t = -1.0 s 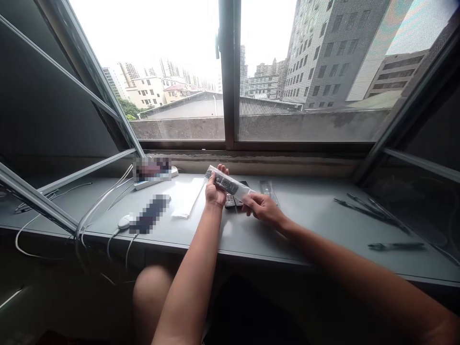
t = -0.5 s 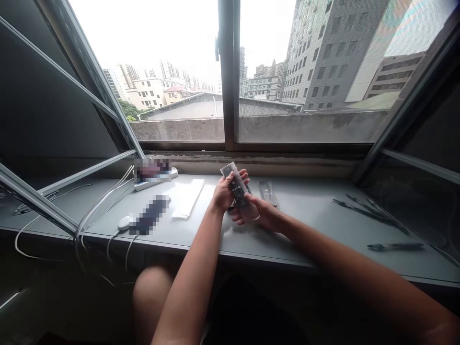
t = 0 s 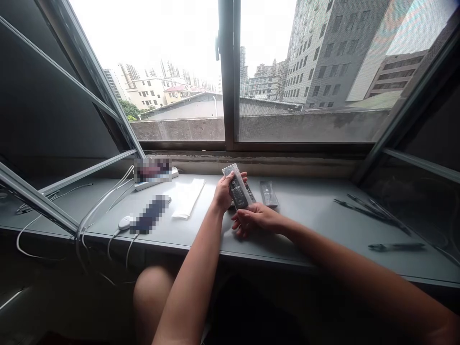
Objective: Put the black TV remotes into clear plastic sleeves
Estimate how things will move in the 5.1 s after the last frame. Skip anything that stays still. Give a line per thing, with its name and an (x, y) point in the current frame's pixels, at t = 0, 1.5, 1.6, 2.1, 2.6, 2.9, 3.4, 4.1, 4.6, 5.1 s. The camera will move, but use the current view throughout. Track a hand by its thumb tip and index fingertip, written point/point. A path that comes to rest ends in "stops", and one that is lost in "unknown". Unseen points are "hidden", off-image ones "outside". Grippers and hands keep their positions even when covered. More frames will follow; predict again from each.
black remote in clear plastic sleeve: (239, 190) (249, 184) (250, 185) (251, 186) (246, 184) (250, 182) (257, 190) (258, 193) stops
left hand: (234, 172)/(239, 172) (249, 182)/(258, 183) (250, 183)/(259, 184) (252, 185)/(256, 185) (248, 182)/(252, 177) (243, 177)/(243, 170) (235, 174)/(235, 168) (233, 173)/(234, 169) stops
right hand: (238, 211)/(233, 221) (254, 200)/(247, 204) (254, 201)/(248, 204) (259, 190)/(254, 190) (248, 196)/(253, 176) (254, 189)/(258, 174) (263, 192)/(257, 190) (259, 195)/(259, 201) (263, 195)/(260, 193) (262, 196)/(258, 192)

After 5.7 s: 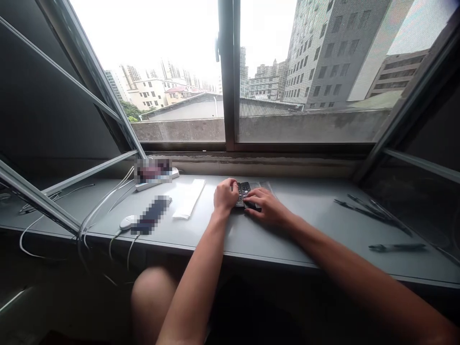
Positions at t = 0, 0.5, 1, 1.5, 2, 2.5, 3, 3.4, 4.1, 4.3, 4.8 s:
clear plastic sleeve: (190, 198) (190, 198) (193, 190) (234, 170) (232, 178) (238, 181) (235, 181) (235, 182) (230, 186) (230, 188) (226, 189)
left hand: (238, 183)/(239, 184) (217, 185)/(206, 185) (214, 182)/(201, 174) (234, 176)/(228, 164) (236, 182)/(232, 171) (232, 177)/(234, 174) (235, 178)/(237, 174) (228, 175)/(236, 173) (218, 174)/(224, 169) (210, 175)/(215, 170) (205, 179)/(211, 173)
right hand: (246, 210)/(242, 202) (247, 209)/(242, 202) (247, 208)/(243, 200) (244, 202)/(250, 177) (256, 189)/(251, 187) (258, 190)/(251, 179) (250, 199)/(241, 191) (244, 205)/(238, 190) (242, 215)/(234, 197) (242, 216)/(234, 199) (243, 214)/(237, 190)

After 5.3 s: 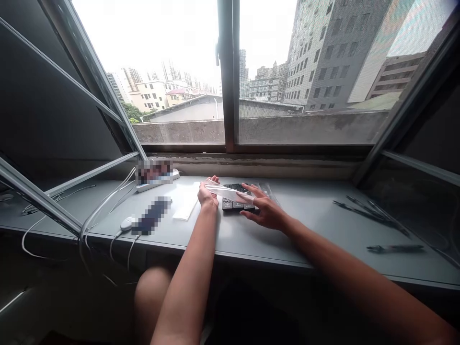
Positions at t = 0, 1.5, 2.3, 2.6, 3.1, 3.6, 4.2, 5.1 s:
clear plastic sleeve: (224, 192) (211, 181) (210, 185) stops
black TV remote: (247, 201) (246, 196) (255, 186) (257, 183) (254, 184) (256, 185) (257, 187) (252, 189)
left hand: (203, 183)/(209, 177) (209, 174)/(208, 169) (206, 177)/(206, 173) stops
right hand: (244, 213)/(236, 194) (246, 217)/(238, 192) (257, 181)/(255, 183) (254, 186)/(256, 181) (258, 181)/(248, 184) (259, 180)/(251, 182) (259, 179)/(250, 182) (254, 185)/(251, 186)

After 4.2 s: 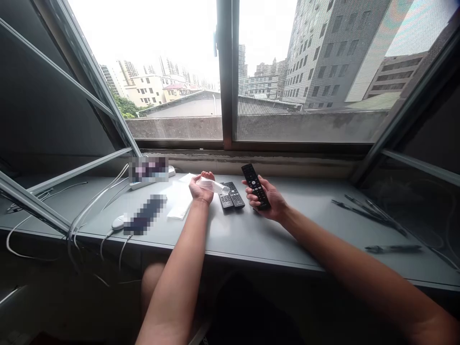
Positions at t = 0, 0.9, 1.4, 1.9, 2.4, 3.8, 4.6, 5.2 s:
black TV remote: (255, 186) (250, 188) (247, 196) (249, 187) (249, 185) (248, 195) (242, 186) (239, 190)
left hand: (201, 177)/(201, 173) (201, 177)/(200, 173) (200, 176)/(201, 173) (201, 176)/(201, 173) (200, 176)/(201, 173) (201, 177)/(201, 173) (195, 177)/(195, 175) (189, 179)/(189, 178)
right hand: (257, 178)/(247, 180) (252, 183)/(249, 185) (244, 196)/(241, 190) (242, 198)/(238, 187) (253, 182)/(244, 185) (242, 196)/(242, 190) (246, 187)/(242, 179) (244, 190)/(240, 187)

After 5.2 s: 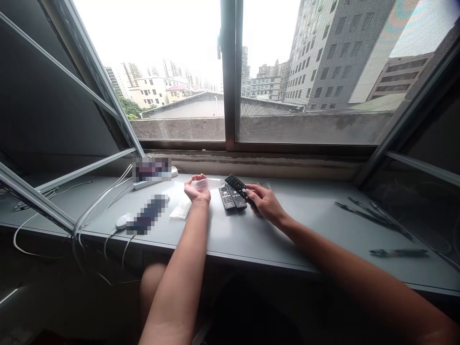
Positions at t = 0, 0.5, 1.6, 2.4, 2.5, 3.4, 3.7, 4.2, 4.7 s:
clear plastic sleeve: (201, 184) (201, 184) (200, 185) (205, 183) (208, 183) (215, 168) (218, 166) stops
black TV remote: (241, 191) (246, 190) (240, 192) (240, 200) (242, 200) (239, 189) (242, 188) (237, 189) (234, 185)
left hand: (192, 179)/(191, 179) (191, 179)/(191, 178) (190, 180)/(190, 179) (200, 175)/(201, 171) (203, 174)/(204, 170) (230, 175)/(232, 169) (236, 177)/(239, 171) (229, 172)/(230, 168) (229, 170)/(234, 169)
right hand: (247, 191)/(242, 188) (248, 189)/(245, 186) (245, 192)/(242, 192) (242, 198)/(238, 196) (242, 198)/(238, 195) (244, 192)/(244, 184) (244, 192)/(246, 180) (239, 198)/(240, 201) (239, 196)/(239, 197)

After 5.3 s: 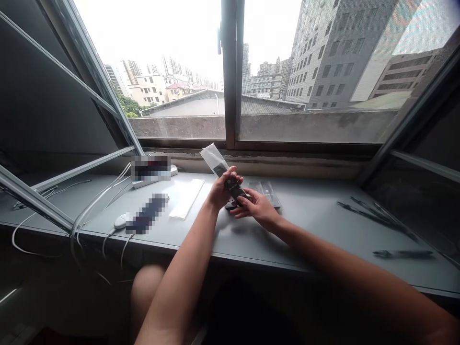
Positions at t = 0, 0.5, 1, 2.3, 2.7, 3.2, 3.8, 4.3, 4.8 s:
clear plastic sleeve: (221, 168) (214, 180) (223, 182) (229, 200) (231, 193) (221, 189) (231, 190) (233, 187) (235, 187)
black TV remote: (233, 186) (225, 194) (227, 190) (227, 197) (230, 192) (221, 189) (232, 192) (233, 189) (235, 190)
left hand: (230, 169)/(233, 166) (214, 166)/(216, 164) (224, 168)/(226, 166) (216, 170)/(215, 166) (221, 170)/(224, 165) (207, 175)/(205, 170) (229, 171)/(232, 167) (230, 170)/(228, 179) (234, 171)/(231, 183)
right hand: (237, 196)/(237, 193) (231, 212)/(229, 204) (233, 210)/(235, 209) (237, 217)/(235, 216) (239, 207)/(238, 208) (248, 194)/(240, 188) (233, 207)/(232, 218) (234, 205)/(229, 216) (233, 214)/(226, 217)

